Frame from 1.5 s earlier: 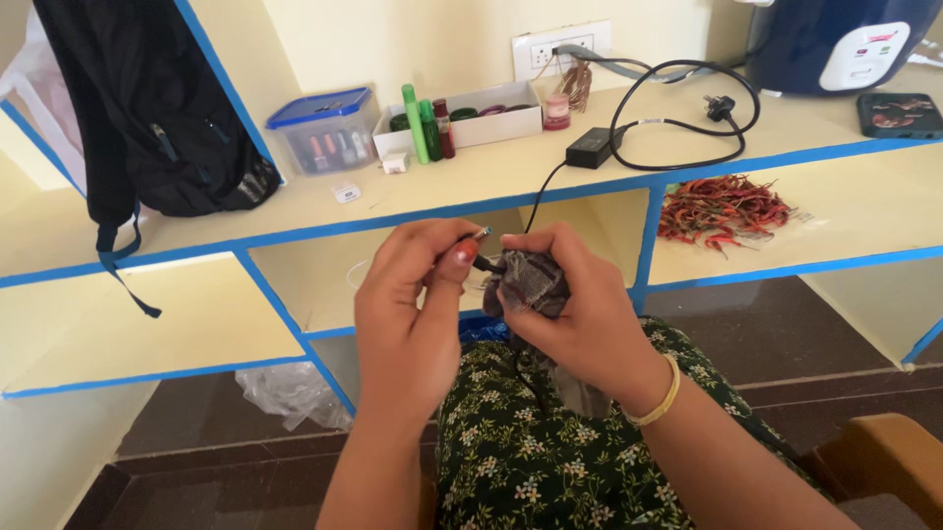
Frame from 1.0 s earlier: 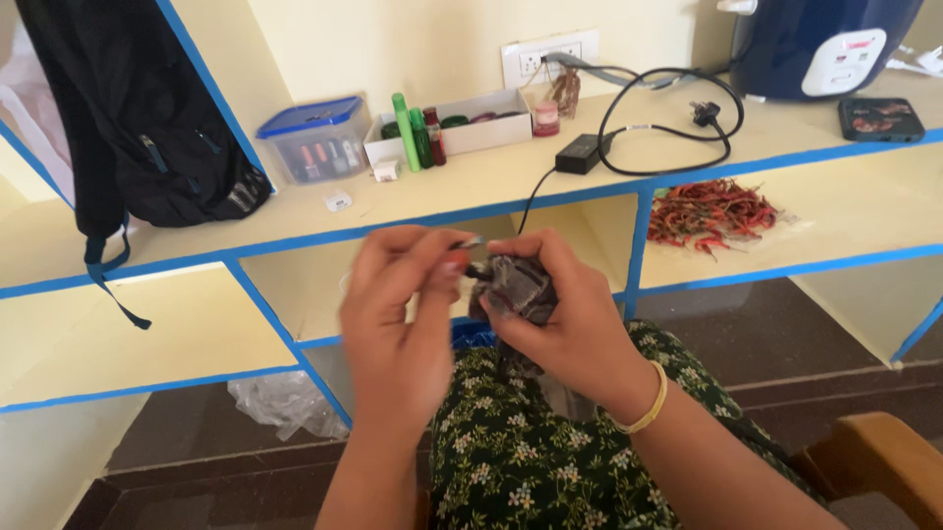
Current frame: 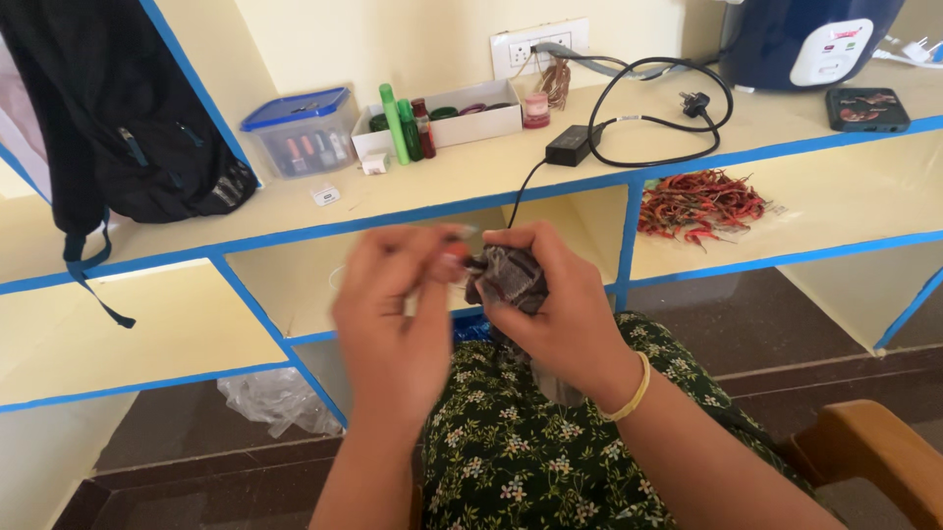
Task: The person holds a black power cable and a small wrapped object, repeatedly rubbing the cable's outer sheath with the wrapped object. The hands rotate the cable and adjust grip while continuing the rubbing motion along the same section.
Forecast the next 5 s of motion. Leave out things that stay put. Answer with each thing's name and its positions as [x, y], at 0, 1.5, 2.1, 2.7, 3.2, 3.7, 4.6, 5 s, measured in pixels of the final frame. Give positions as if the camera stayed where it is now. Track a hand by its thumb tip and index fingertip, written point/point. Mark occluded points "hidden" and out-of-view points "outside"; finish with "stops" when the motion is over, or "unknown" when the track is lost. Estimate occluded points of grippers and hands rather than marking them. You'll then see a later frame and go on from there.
black laptop charger cable: [473, 262] [484, 262] [473, 273] [457, 256] [462, 251] [446, 254] stops
left hand: [449, 254]/[454, 230] [461, 254]/[452, 251] [467, 285]/[494, 247] [410, 248]/[396, 244] [414, 237]/[402, 238] [400, 242]/[389, 242] [453, 257]/[437, 256] [390, 239]/[379, 233]

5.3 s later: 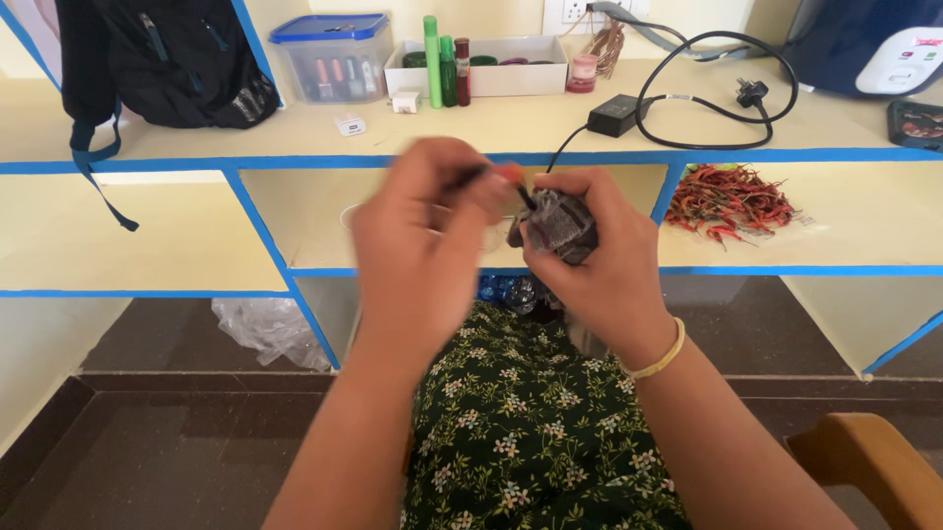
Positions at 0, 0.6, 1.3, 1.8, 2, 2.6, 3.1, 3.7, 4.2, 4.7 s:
black laptop charger cable: [522, 191] [510, 189] [493, 181] [481, 184] [491, 200] [471, 184] [472, 186] [486, 181] [491, 227] [482, 242]
bunched grey cloth: [558, 225] [558, 231] [571, 232] [567, 229] [560, 238] [564, 226] [568, 224] [570, 237] [555, 239] [547, 248]
left hand: [496, 176]/[482, 168] [475, 164]/[459, 148] [440, 153]/[426, 145] [521, 183]/[524, 188] [532, 204]/[529, 208] [508, 185]/[511, 185] [509, 187]/[511, 189] [428, 151]/[491, 170] [390, 154]/[426, 212] [393, 155]/[413, 220]
right hand: [526, 235]/[547, 186] [525, 239]/[545, 189] [537, 238]/[558, 190] [546, 236]/[566, 186] [534, 246]/[551, 196] [537, 233]/[559, 185] [537, 232]/[561, 184] [551, 229]/[572, 189] [533, 242]/[547, 198] [525, 255]/[535, 211]

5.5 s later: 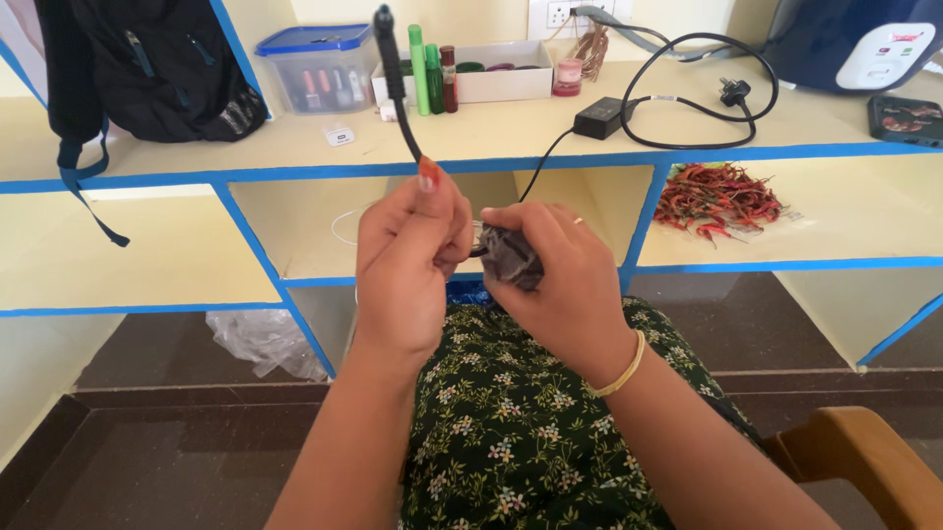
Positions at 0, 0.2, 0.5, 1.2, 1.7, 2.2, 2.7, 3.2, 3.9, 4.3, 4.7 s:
black laptop charger cable: [476, 252] [451, 241] [472, 251] [477, 248] [489, 249] [488, 245] [436, 214] [434, 196] [424, 191] [498, 200] [442, 185]
bunched grey cloth: [510, 256] [522, 250] [506, 257] [527, 254] [523, 258] [521, 258] [553, 235] [563, 229] [560, 228] [557, 239] [563, 240]
left hand: [428, 171]/[448, 231] [348, 168]/[377, 231] [414, 163]/[438, 225] [394, 176]/[431, 228] [416, 172]/[442, 229] [411, 165]/[448, 223] [489, 196]/[500, 197] [477, 186]/[489, 172] [460, 177]/[470, 171] [437, 173]/[451, 171] [479, 180]/[500, 185]
right hand: [493, 268]/[497, 222] [501, 259]/[504, 212] [486, 269]/[493, 223] [509, 267]/[514, 219] [504, 271]/[511, 224] [500, 271]/[510, 222] [523, 243]/[539, 198] [535, 235]/[551, 193] [532, 235]/[548, 190] [532, 250]/[547, 200] [537, 250]/[552, 201]

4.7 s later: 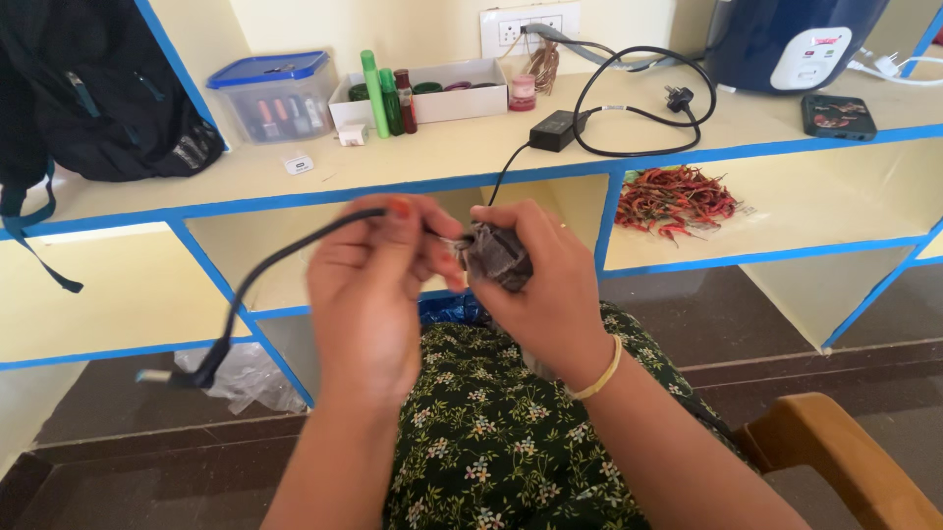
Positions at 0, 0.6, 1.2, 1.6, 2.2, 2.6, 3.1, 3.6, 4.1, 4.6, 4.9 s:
black laptop charger cable: [368, 213] [415, 224] [391, 215] [426, 219] [377, 213] [388, 220] [391, 220] [385, 215] [379, 220] [390, 227] [382, 206]
left hand: [400, 207]/[423, 209] [365, 203]/[389, 197] [343, 201]/[374, 191] [388, 202]/[418, 198] [401, 212]/[408, 199] [420, 215]/[430, 208] [426, 218]/[435, 208] [418, 215]/[428, 209] [421, 221]/[426, 210] [427, 224]/[433, 215] [332, 205]/[340, 192]

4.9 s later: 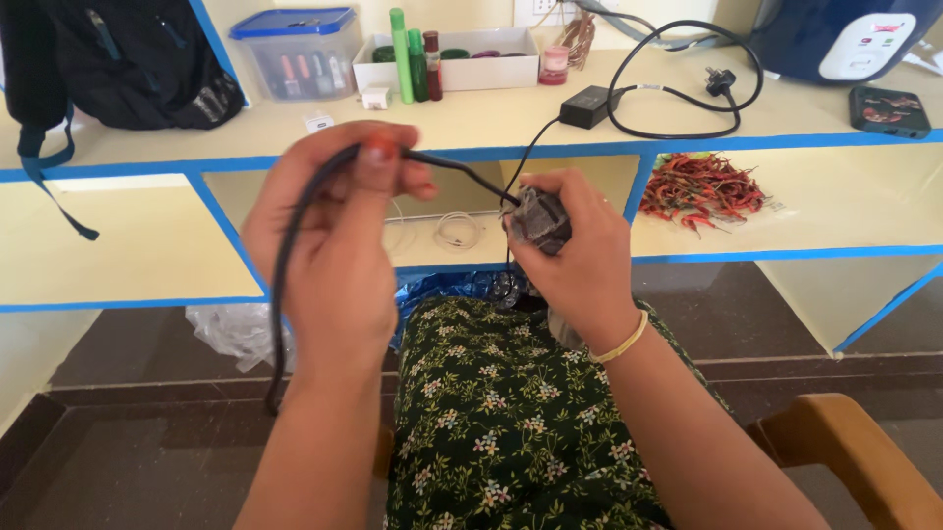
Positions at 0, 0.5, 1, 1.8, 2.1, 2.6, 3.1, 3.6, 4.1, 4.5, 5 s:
black laptop charger cable: [427, 159] [404, 161] [418, 169] [420, 178] [443, 193] [446, 209] [434, 208] [450, 235] [426, 216] [463, 172] [434, 158]
left hand: [382, 150]/[390, 136] [437, 162]/[443, 146] [458, 168]/[460, 151] [462, 176]/[464, 161] [480, 189]/[477, 170] [493, 195]/[493, 179] [489, 189]/[486, 175] [502, 225]/[499, 216] [484, 199]/[481, 187] [430, 171]/[424, 160] [384, 152]/[375, 142]

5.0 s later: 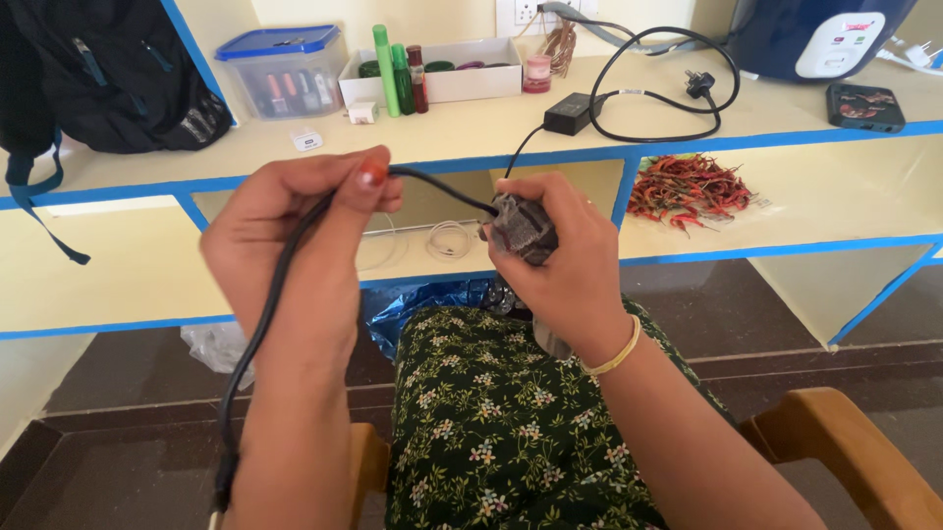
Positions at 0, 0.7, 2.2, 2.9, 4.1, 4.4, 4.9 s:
black laptop charger cable: [420, 175] [389, 221] [461, 190] [470, 186] [448, 182] [385, 221] [375, 224]
bunched grey cloth: [522, 228] [524, 227] [543, 228] [552, 221] [526, 232] stops
left hand: [371, 172]/[361, 163] [441, 198]/[435, 184] [425, 198]/[415, 185] [429, 192]/[419, 178] [401, 177]/[390, 163] [442, 199]/[439, 183] [437, 200]/[425, 185]
right hand: [487, 232]/[505, 187] [491, 230]/[509, 185] [510, 231]/[529, 184] [517, 226]/[537, 179] [495, 240]/[510, 194] stops

